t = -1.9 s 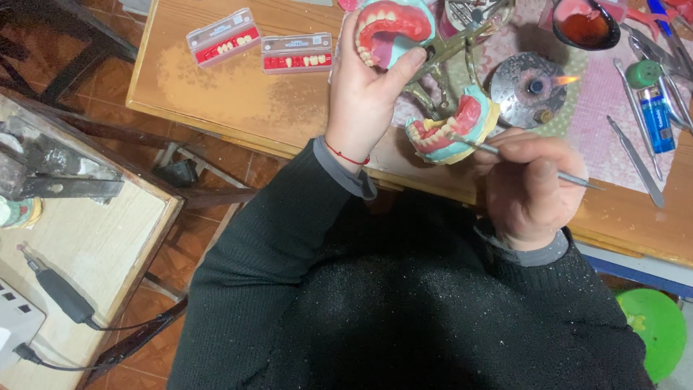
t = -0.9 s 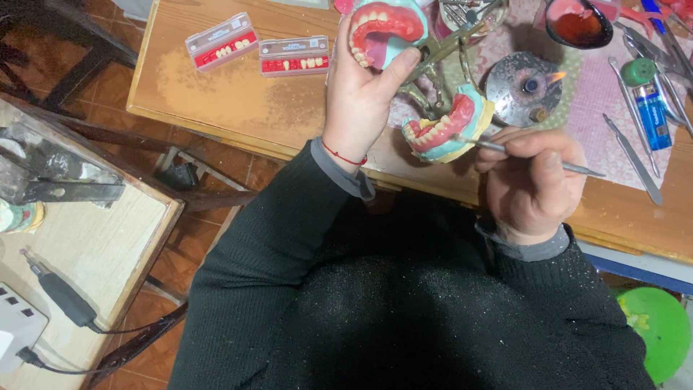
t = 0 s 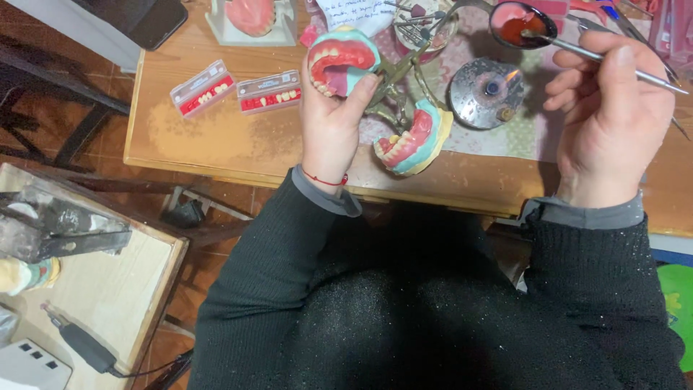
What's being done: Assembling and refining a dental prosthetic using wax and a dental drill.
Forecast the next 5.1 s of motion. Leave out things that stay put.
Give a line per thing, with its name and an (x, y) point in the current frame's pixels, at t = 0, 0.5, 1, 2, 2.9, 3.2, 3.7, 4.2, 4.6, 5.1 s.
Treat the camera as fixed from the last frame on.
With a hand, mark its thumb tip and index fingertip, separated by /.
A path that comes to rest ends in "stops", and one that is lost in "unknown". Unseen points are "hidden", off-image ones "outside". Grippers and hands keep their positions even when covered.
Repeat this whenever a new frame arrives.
metal wax spatula: (606, 63) (559, 121) (491, 151) (481, 160) (508, 148) (518, 149) (654, 69) (680, 77) (579, 117) (559, 124)
left hand: (371, 78)/(345, 45) (373, 79)/(349, 51) (373, 78)/(349, 49) (372, 80)/(350, 50) (374, 77)/(352, 49) (373, 75)/(353, 47) (374, 73)/(357, 44) (376, 71)/(359, 44) (385, 68)/(367, 38) (382, 72)/(362, 40)
right hand: (622, 56)/(590, 61) (586, 110)/(550, 126) (515, 154)/(489, 148) (503, 163)/(481, 159) (521, 151)/(496, 150) (523, 153)/(499, 150) (633, 72)/(613, 73) (641, 83)/(643, 61) (563, 125)/(562, 115) (642, 131)/(644, 131)

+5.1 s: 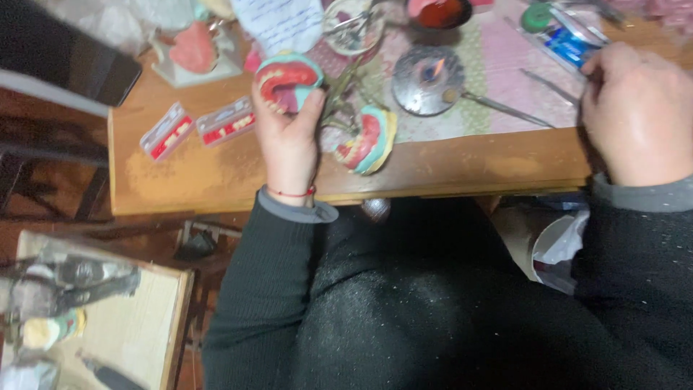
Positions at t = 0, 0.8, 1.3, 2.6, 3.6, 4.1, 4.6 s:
thin double-ended metal carver: (541, 49) (561, 68) (531, 141) (473, 159) (488, 57) (495, 8) (494, 17)
right hand: (598, 89)/(599, 89) (602, 101)/(615, 88) (459, 132)/(452, 131) (415, 159)/(425, 148) outside/(482, 6) outside/(495, 8) outside/(495, 16)

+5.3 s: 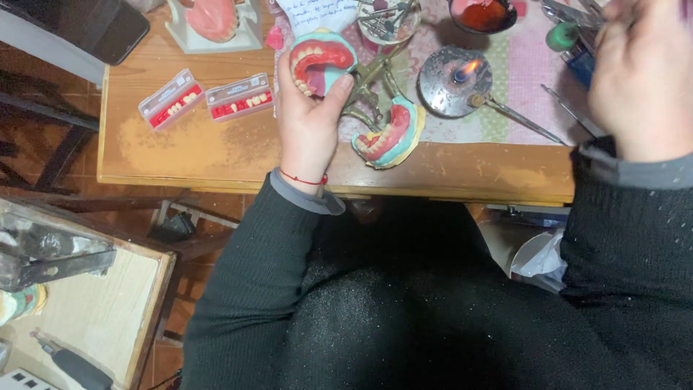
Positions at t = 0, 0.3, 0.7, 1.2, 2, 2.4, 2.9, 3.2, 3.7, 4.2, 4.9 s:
dental articulator with wax dentures: (363, 95) (321, 83) (265, 79) (267, 78) (354, 113) (373, 134) (385, 132) (388, 132) (386, 135) (394, 127) (400, 134)
metal wax spatula: (522, 120) (522, 120) (522, 120) (522, 120) (522, 120) (522, 120) (522, 120) (523, 127) (565, 127) (560, 96) (554, 98)
thin double-ended metal carver: (545, 47) (547, 57) (564, 77) stops
left hand: (348, 77)/(317, 46) (313, 64)/(293, 43) (255, 62)/(233, 39) (284, 60)/(263, 44) (339, 90)/(294, 41) (361, 110)/(325, 50) (392, 108)/(377, 50) (400, 108)/(380, 54) (397, 110)/(385, 65) (405, 108)/(394, 54) (422, 101)/(417, 65)
right hand: (631, 48)/(620, 43) (590, 94)/(589, 79) (331, 205)/(323, 148) (422, 206)/(456, 139) (478, 192)/(516, 144) (395, 224)/(404, 151) (422, 226)/(430, 155) (537, 141)/(553, 149) (536, 127)/(558, 109) (583, 79)/(545, 86) (580, 85)/(540, 86)

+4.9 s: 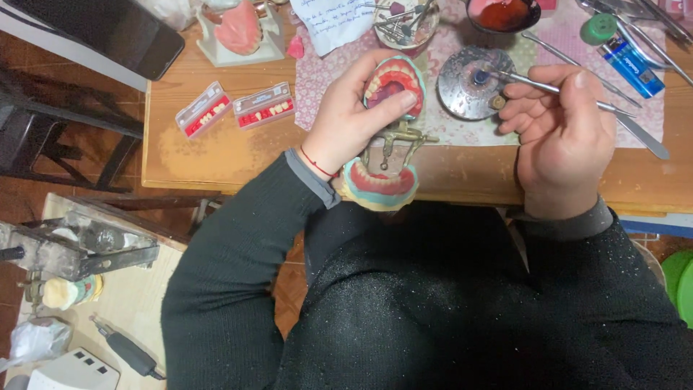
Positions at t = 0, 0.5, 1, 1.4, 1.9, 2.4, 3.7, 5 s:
dental articulator with wax dentures: (391, 134) (375, 149) (371, 153) (369, 155) (364, 158) (365, 156) (356, 165) (363, 130)
metal wax spatula: (558, 92) (540, 121) (489, 140) (484, 141) (475, 134) (469, 160) (368, 146) (567, 21)
left hand: (410, 101)/(407, 65) (406, 122)/(418, 85) (407, 126)/(420, 90) (408, 128)/(420, 95) (403, 132)/(420, 96) (404, 134)/(416, 102) (401, 128)/(412, 108) (371, 91)/(365, 52)
right hand: (585, 78)/(542, 80) (527, 109)/(513, 94) (466, 128)/(482, 131) (464, 125)/(480, 127) (458, 127)/(478, 137) (439, 137)/(462, 152) (385, 153)/(379, 145) (549, 10)/(554, 14)

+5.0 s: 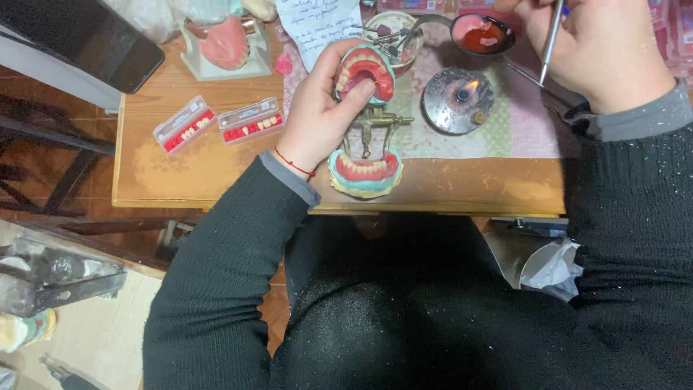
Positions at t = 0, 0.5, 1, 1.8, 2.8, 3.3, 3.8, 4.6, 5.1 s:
dental articulator with wax dentures: (367, 121) (378, 116) (382, 119) (387, 118) (383, 124) stops
metal wax spatula: (554, 26) (565, 26) (575, 26) (541, 97) hidden hidden hidden hidden hidden
clear case of denture teeth on red wax: (184, 125) (184, 125) (184, 125) (184, 125) (184, 125) (209, 133) (210, 138) (196, 143) (184, 152)
left hand: (372, 86)/(366, 48) (382, 96)/(376, 47) (387, 109)/(383, 55) (365, 117)/(380, 56) (164, 134)/(153, 119) (201, 143)/(197, 127) (208, 135)/(205, 131) (217, 150)/(206, 142) (198, 188)/(190, 193)

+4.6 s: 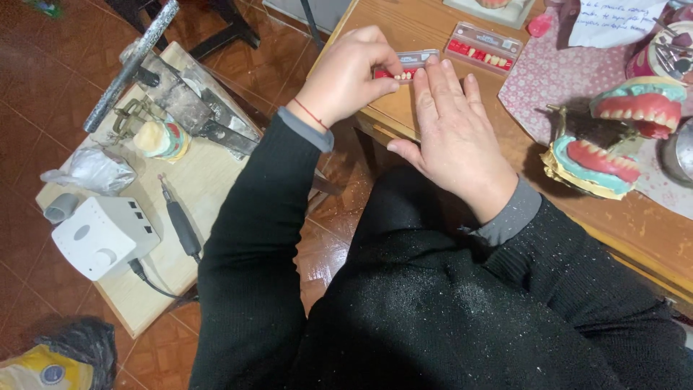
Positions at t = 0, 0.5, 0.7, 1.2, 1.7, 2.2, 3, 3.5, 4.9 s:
dental drill handpiece: (181, 223) (181, 223) (181, 223) (182, 213) (269, 221) (260, 171) (286, 246) (277, 243) (278, 265)
small artificial tooth: hidden hidden hidden hidden hidden hidden (266, 260) (268, 259) (262, 282)
left hand: (397, 85)/(393, 73) (368, 111)/(359, 113) (285, 184)/(281, 182) (217, 213)/(219, 215) (284, 250)/(281, 244) (182, 215)/(180, 214) (269, 265)/(260, 260) (271, 264)/(265, 261) (263, 282)/(253, 279)
right hand: (391, 149)/(423, 72) (387, 139)/(423, 69) (382, 214)/(365, 191) (403, 185)/(401, 177) (274, 208)/(260, 216) (248, 161)/(247, 140) (277, 249)/(282, 253) (274, 241)/(279, 240) (277, 278)/(296, 253)

